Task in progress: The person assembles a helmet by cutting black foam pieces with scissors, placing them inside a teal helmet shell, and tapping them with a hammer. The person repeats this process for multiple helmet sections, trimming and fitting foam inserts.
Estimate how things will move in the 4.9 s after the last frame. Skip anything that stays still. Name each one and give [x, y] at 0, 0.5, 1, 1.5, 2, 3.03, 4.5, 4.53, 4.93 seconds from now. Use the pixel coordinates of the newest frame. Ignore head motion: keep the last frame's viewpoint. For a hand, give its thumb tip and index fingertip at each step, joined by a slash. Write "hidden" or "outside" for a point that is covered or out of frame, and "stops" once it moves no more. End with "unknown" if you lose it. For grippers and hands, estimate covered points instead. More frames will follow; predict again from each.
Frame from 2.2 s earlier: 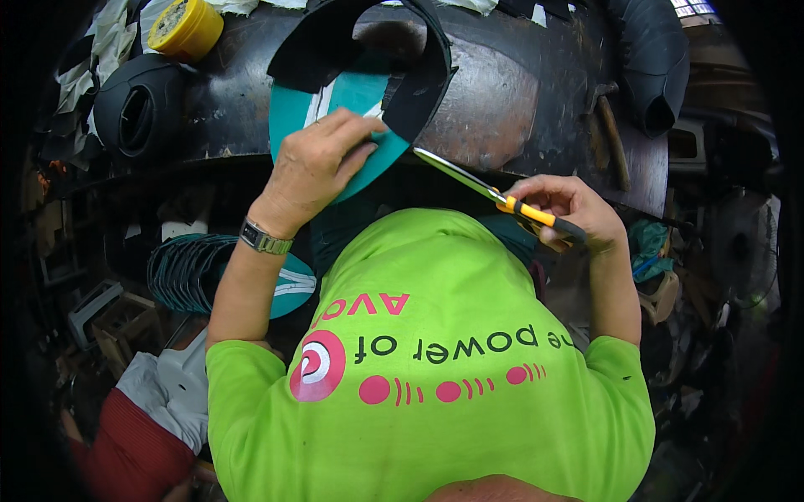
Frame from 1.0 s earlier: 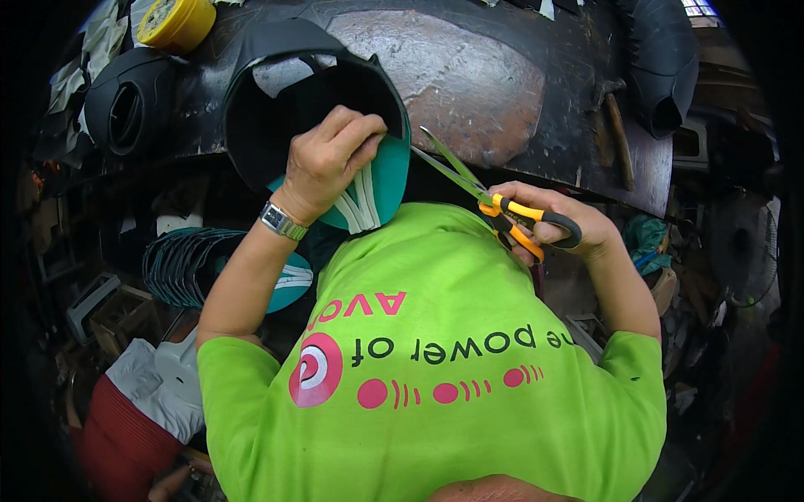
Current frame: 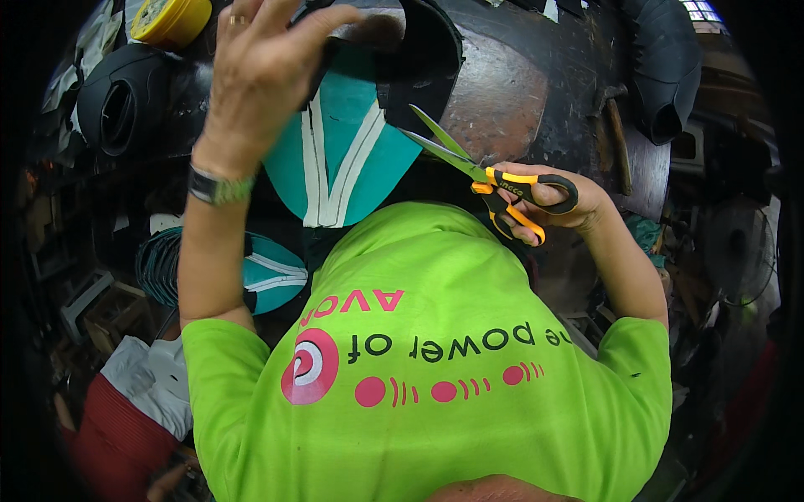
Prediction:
orange and black scissors: [485, 177] [487, 172] [501, 172] [504, 169] [490, 164] [491, 151] [488, 135] stops
left hand: [311, 24]/outside [412, 137]/[412, 119] [414, 132]/[415, 106] [406, 124]/[406, 110] [401, 143]/[408, 130] [396, 143]/[394, 52] [286, 55]/[316, 28] [290, 55]/[320, 29] [406, 125]/[415, 110]
right hand: [539, 195]/[479, 185] [538, 181]/[480, 179] [559, 178]/[504, 185] [564, 185]/[501, 177] [537, 182]/[487, 175] [533, 168]/[490, 159] [536, 137]/[481, 139] [537, 137]/[481, 140] [533, 140]/[487, 142]

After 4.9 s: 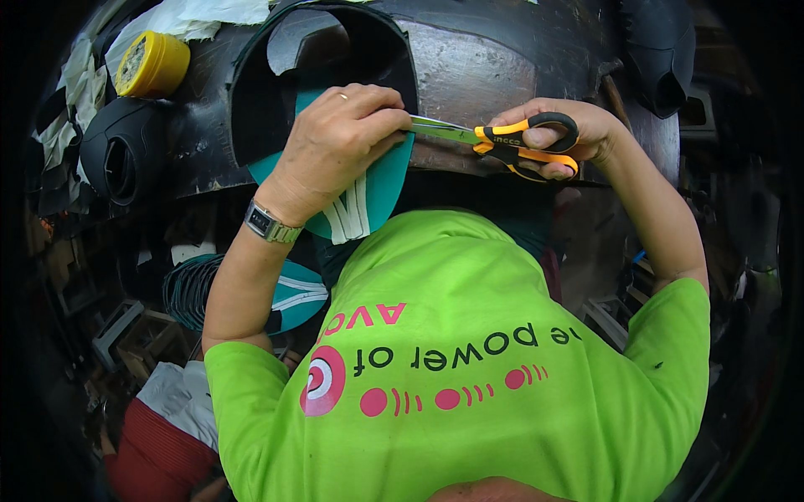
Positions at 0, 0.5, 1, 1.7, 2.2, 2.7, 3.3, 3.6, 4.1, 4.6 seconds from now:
teal and black shoe upper: [327, 115] [324, 119] [327, 131] [409, 130] [408, 139] [398, 138] [394, 129] [395, 157] [439, 151] [449, 163]
orange and black scissors: [481, 138] [472, 138] [467, 147] [520, 147] [506, 130] [505, 132] [503, 119] [480, 140] [583, 97] [507, 164]
left hand: [392, 138]/[398, 123] [385, 149]/[387, 137] [213, 114]/[206, 100] [402, 77]/[415, 52] [408, 79]/[404, 66] [375, 100]/[386, 75] [360, 108]/[369, 86] [372, 136]/[376, 117] [393, 138]/[397, 120] [406, 155]/[414, 139]
right hand: [521, 135]/[480, 141] [510, 147]/[474, 144] [507, 175]/[475, 134] [549, 187]/[538, 142] [536, 164]/[519, 121] [532, 166]/[517, 123] [519, 168]/[516, 111] [514, 191]/[492, 132] [588, 186]/[593, 108] [521, 228]/[531, 155]

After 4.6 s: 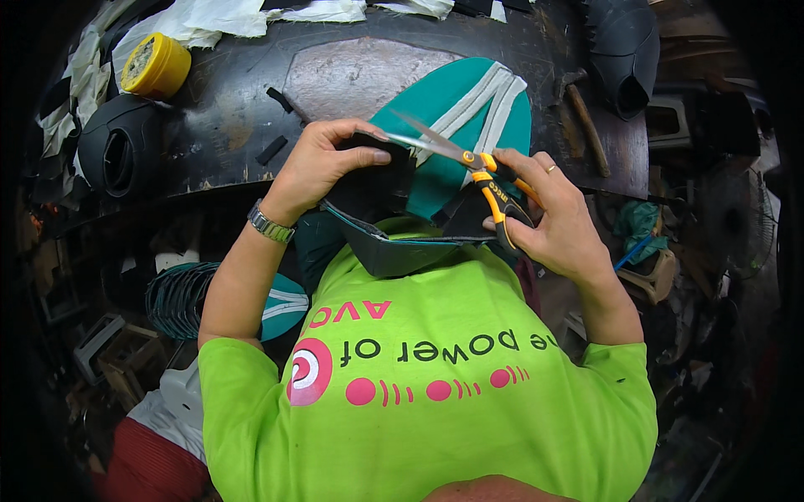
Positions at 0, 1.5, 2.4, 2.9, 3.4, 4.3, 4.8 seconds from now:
teal and black shoe upper: [425, 169] [417, 177] [412, 191] [397, 187] [400, 190] [409, 189] [390, 182]
orange and black scissors: [477, 166] [469, 174] [500, 140] [483, 147] [486, 146] [487, 134] [485, 152]
left hand: [385, 160]/[392, 146] [384, 157]/[390, 144] [371, 157]/[373, 153] [381, 142]/[390, 132] [396, 139]/[404, 131] [397, 135]/[404, 126] [309, 127]/[327, 97]
right hand: [494, 225]/[500, 157] [495, 212]/[479, 165] [539, 167]/[509, 121] [525, 173]/[491, 131] [518, 169]/[491, 131] [524, 149]/[487, 119] [515, 175]/[495, 139]

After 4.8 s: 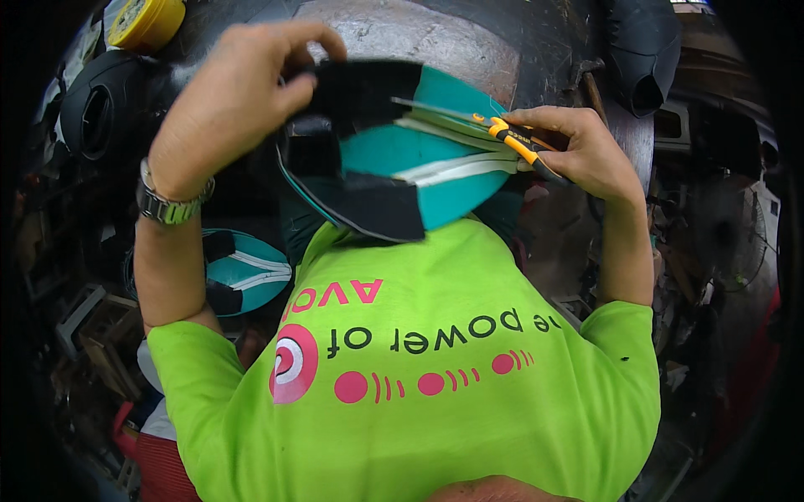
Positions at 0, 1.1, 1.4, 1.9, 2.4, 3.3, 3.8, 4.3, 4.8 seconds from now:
teal and black shoe upper: [392, 148] [370, 77] [374, 80] [370, 79] [379, 67] [381, 68] [410, 52] [433, 20] [433, 20]
orange and black scissors: [495, 127] [445, 162] [448, 153] [459, 154] [431, 180] [429, 165] [531, 52] stops
left hand: [309, 81]/[332, 50] [309, 128]/[315, 114] [308, 132]/[318, 107] [325, 89]/[321, 75] [333, 79]/[326, 62] [330, 139]/[335, 126] [368, 129]/[368, 114] outside outside
right hand: [524, 155]/[506, 115] [465, 202]/[465, 152] [477, 188]/[468, 144] [472, 213]/[476, 154] [465, 221]/[438, 188] [461, 191]/[447, 177] [535, 85]/[549, 46] outside outside

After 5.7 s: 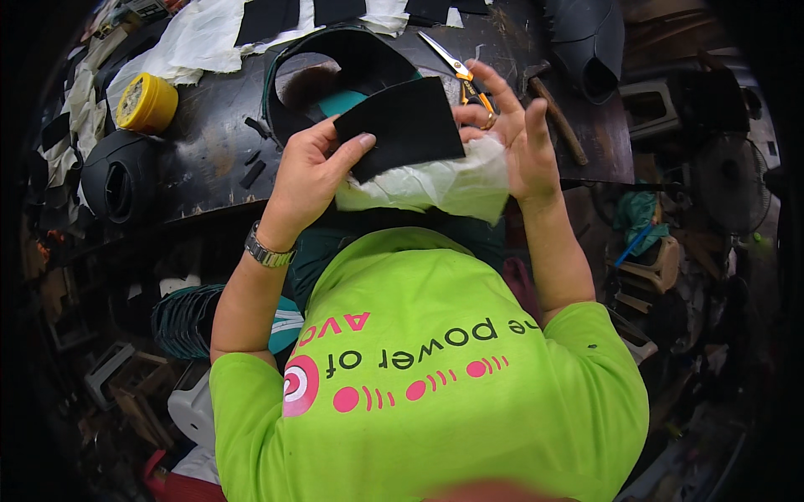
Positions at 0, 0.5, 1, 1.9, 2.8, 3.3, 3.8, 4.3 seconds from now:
teal and black shoe upper: [337, 88] [337, 88] [337, 88] [319, 84] [328, 84] [315, 83] [205, 180] [308, 113]
black tongue piece with white fabric lining: [415, 148] [373, 152] [356, 171] [340, 138] [344, 138] [346, 158] [220, 298] [336, 186]
left hand: [366, 142]/[373, 132] [340, 175]/[337, 152] [330, 197]/[328, 159] [305, 144]/[312, 125] [327, 142]/[318, 125] [341, 103]/[341, 88] [186, 209]/[197, 166] [351, 133]/[328, 92]
right hand: [502, 119]/[468, 83] [431, 143]/[433, 129] [422, 166]/[417, 152] [377, 106]/[376, 97] [379, 100]/[389, 70] [366, 114]/[371, 84] [259, 266]/[215, 233] [370, 75]/[374, 23]

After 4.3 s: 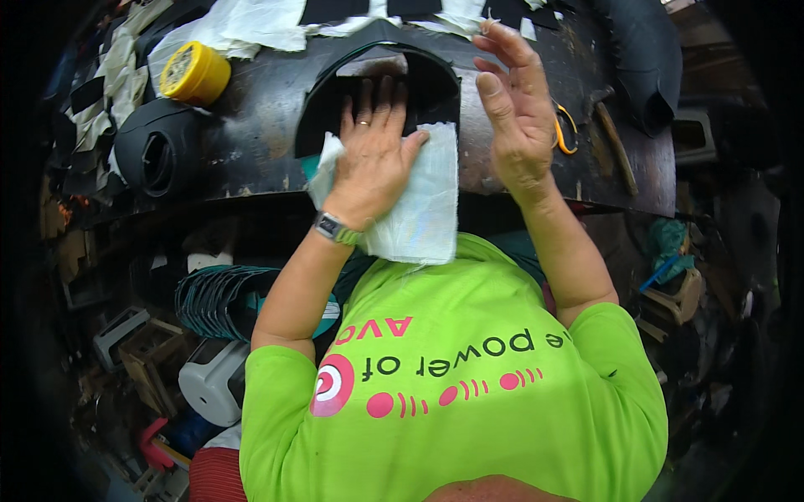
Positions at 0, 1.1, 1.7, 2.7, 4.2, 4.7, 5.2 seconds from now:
teal and black shoe upper: [381, 107] [394, 103] [392, 117] [423, 104] [417, 121] [425, 121] [430, 117]
black tongue piece with white fabric lining: [408, 188] [406, 182] [404, 192] [469, 127] [457, 144] [455, 155] [443, 154]
left hand: [419, 132]/[398, 87] [411, 149]/[420, 130] [417, 152]/[427, 122] [385, 171]/[399, 149] [390, 157]/[384, 142] [401, 223]/[416, 185] [379, 68]/[363, 17]
right hand: [460, 81]/[469, 27] [447, 92]/[447, 79] [462, 134]/[483, 89] [412, 208]/[410, 120] [425, 238]/[394, 220] [513, 143]/[492, 114] [607, 141]/[614, 118]

